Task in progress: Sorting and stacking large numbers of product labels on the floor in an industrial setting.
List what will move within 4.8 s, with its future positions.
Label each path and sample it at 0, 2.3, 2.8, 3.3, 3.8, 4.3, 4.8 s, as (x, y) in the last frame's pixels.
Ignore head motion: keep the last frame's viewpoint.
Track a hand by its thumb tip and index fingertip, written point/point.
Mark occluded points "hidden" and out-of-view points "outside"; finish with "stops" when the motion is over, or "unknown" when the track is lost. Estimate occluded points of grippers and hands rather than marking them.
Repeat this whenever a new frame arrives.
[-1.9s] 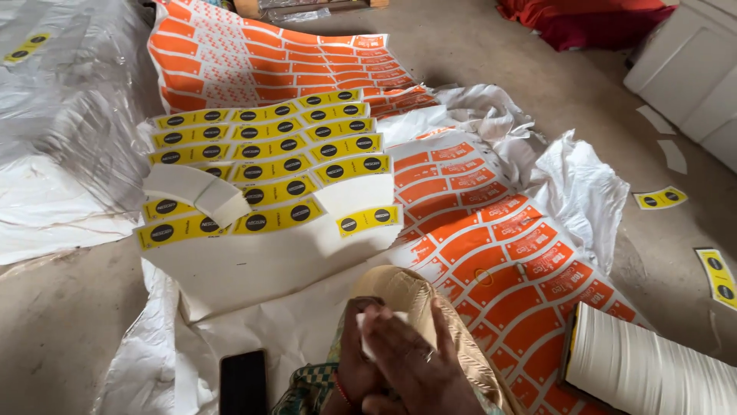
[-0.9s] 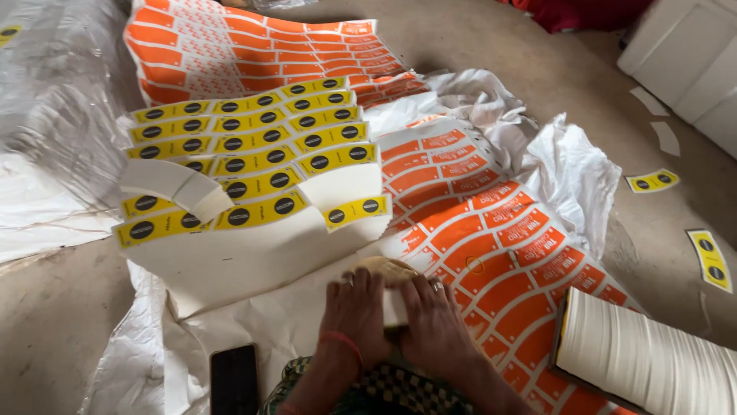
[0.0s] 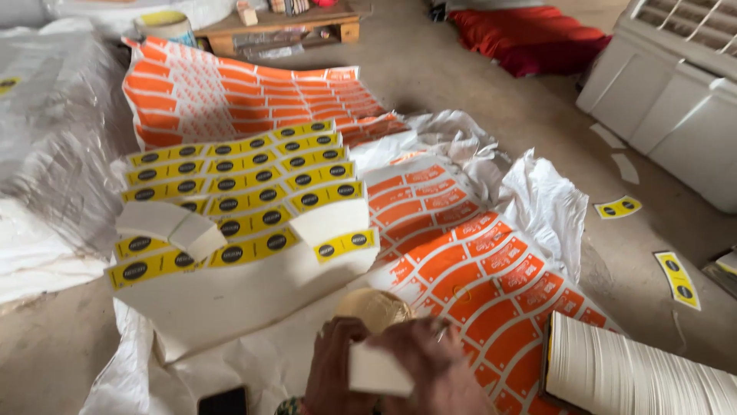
bundle of curved yellow labels: (380, 369) outside hidden hidden hidden hidden hidden
right hand: (382, 383)/(375, 334) outside outside (412, 253)/(410, 236) (369, 197)/(370, 196) (361, 168)/(359, 175) (348, 182)/(365, 173)

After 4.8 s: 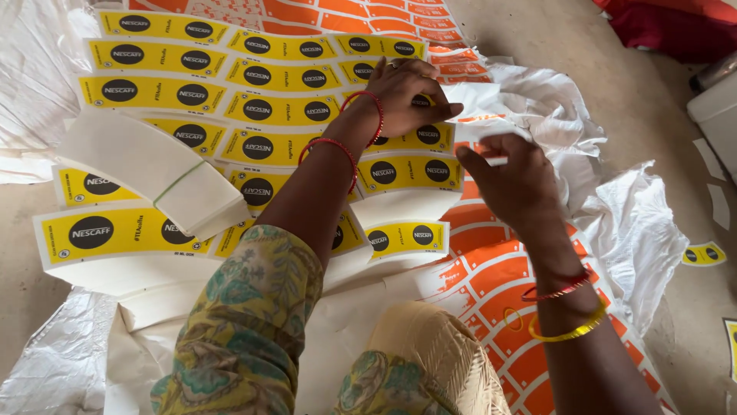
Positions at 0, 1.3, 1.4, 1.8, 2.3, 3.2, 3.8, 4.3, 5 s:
thin stack of yellow Nescafe labels: (410, 172) (540, 211) (544, 258) (505, 306) (505, 306) (505, 306) hidden hidden hidden
thin stack of yellow Nescafe labels: hidden (406, 173) (406, 173) (406, 173) (405, 168) (551, 216) (502, 305) stops
thin stack of yellow Nescafe labels: hidden hidden hidden hidden hidden (404, 175) (404, 175) (402, 171) (490, 172)
left hand: (458, 118)/(443, 112) (457, 121)/(428, 118) (458, 124)/(427, 120) (456, 125)/(425, 118) (454, 123)/(434, 110) (447, 123)/(435, 98) (451, 124)/(436, 102) (447, 127)/(433, 103) (441, 127)/(430, 97)
right hand: (462, 158)/(485, 149) (564, 219)/(563, 229) (568, 264)/(561, 270) (527, 271)/(539, 268) (474, 175)/(464, 172) (594, 233)/(581, 241) (532, 270)/(546, 268) (466, 176)/(456, 177) (537, 181)/(527, 188)

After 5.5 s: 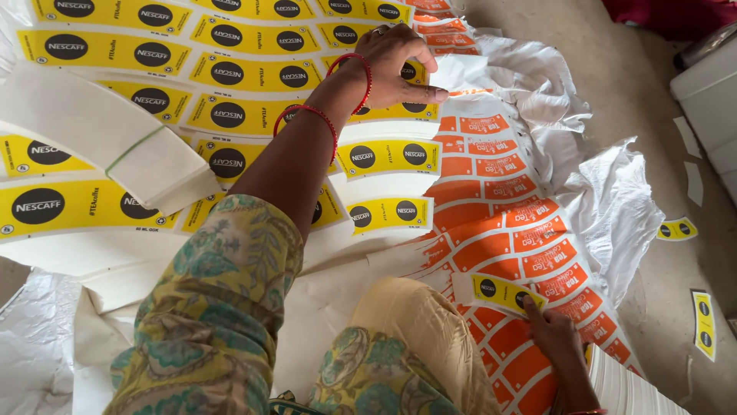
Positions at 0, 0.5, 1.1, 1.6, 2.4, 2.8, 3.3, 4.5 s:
thin stack of yellow Nescafe labels: (504, 294) (485, 292) (485, 292) hidden hidden hidden hidden hidden
thin stack of yellow Nescafe labels: (389, 156) (389, 156) (391, 154) (392, 153) (508, 296) (491, 295) (491, 295) hidden
thin stack of yellow Nescafe labels: hidden hidden hidden hidden (386, 158) (386, 158) (388, 155) (518, 297)
right hand: (530, 299)/(534, 323) (458, 186)/(449, 178) (460, 151)/(452, 157) (422, 147)/(424, 167) (534, 305)/(532, 324) (484, 213)/(481, 201) (450, 151)/(442, 157) (534, 304)/(543, 327)

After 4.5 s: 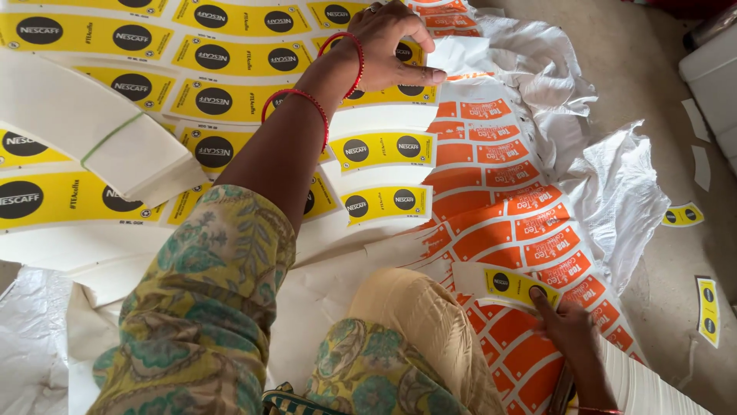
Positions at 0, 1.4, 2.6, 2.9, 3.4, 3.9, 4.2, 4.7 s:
thin stack of yellow Nescafe labels: (382, 149) (499, 174) (485, 285) (485, 285) (485, 285) hidden hidden hidden
thin stack of yellow Nescafe labels: hidden (378, 149) (378, 149) (379, 149) (488, 163) (529, 296) hidden hidden
bundle of curved yellow labels: hidden hidden hidden hidden hidden (520, 302) (519, 303) (537, 324)
left hand: (438, 83)/(423, 52) (434, 85)/(419, 55) (434, 86)/(420, 53) (434, 84)/(420, 53) (435, 86)/(422, 55) (441, 90)/(449, 34) (547, 280)/(536, 233) (520, 334)/(491, 269)
right hand: (534, 296)/(544, 318) (545, 187)/(545, 212) (447, 159)/(439, 157) (428, 134)/(425, 147) (527, 174)/(525, 171) (558, 304)/(552, 320) (566, 324)/(551, 323) (575, 332)/(559, 328)

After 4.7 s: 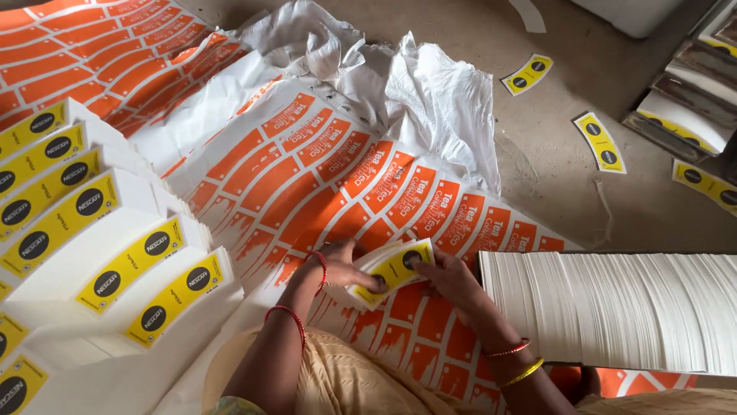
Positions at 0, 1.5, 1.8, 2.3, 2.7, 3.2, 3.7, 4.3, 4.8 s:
bundle of curved yellow labels: (394, 271) outside outside outside outside outside outside outside outside
left hand: (379, 291)/(350, 247) outside outside outside/(222, 412) outside/(216, 406) outside outside outside outside
right hand: (414, 261)/(409, 263) outside outside outside/(255, 388) outside/(259, 382) outside/(238, 414) outside outside outside

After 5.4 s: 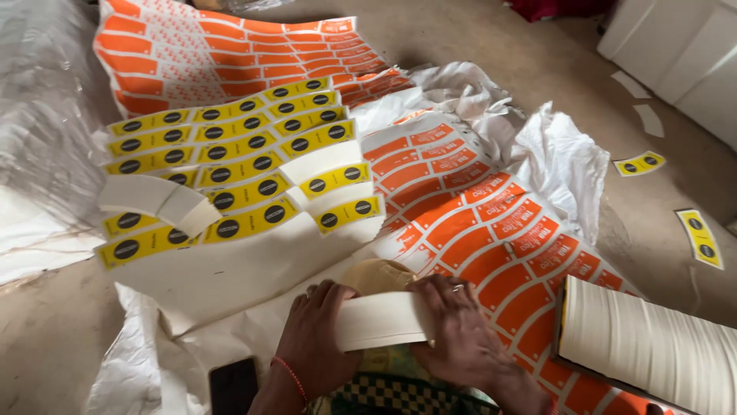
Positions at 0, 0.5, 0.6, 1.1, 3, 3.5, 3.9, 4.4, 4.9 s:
bundle of curved yellow labels: (382, 320) (396, 305) (393, 304) (377, 310) outside outside hidden hidden hidden
left hand: (354, 342)/(353, 296) (389, 344)/(375, 261) (390, 344)/(373, 261) (372, 345)/(362, 284) unknown
right hand: (412, 344)/(415, 278) (398, 330)/(403, 273) (399, 331)/(402, 274) (388, 331)/(383, 278) outside outside outside (390, 204)/(385, 194) (366, 172)/(363, 175)

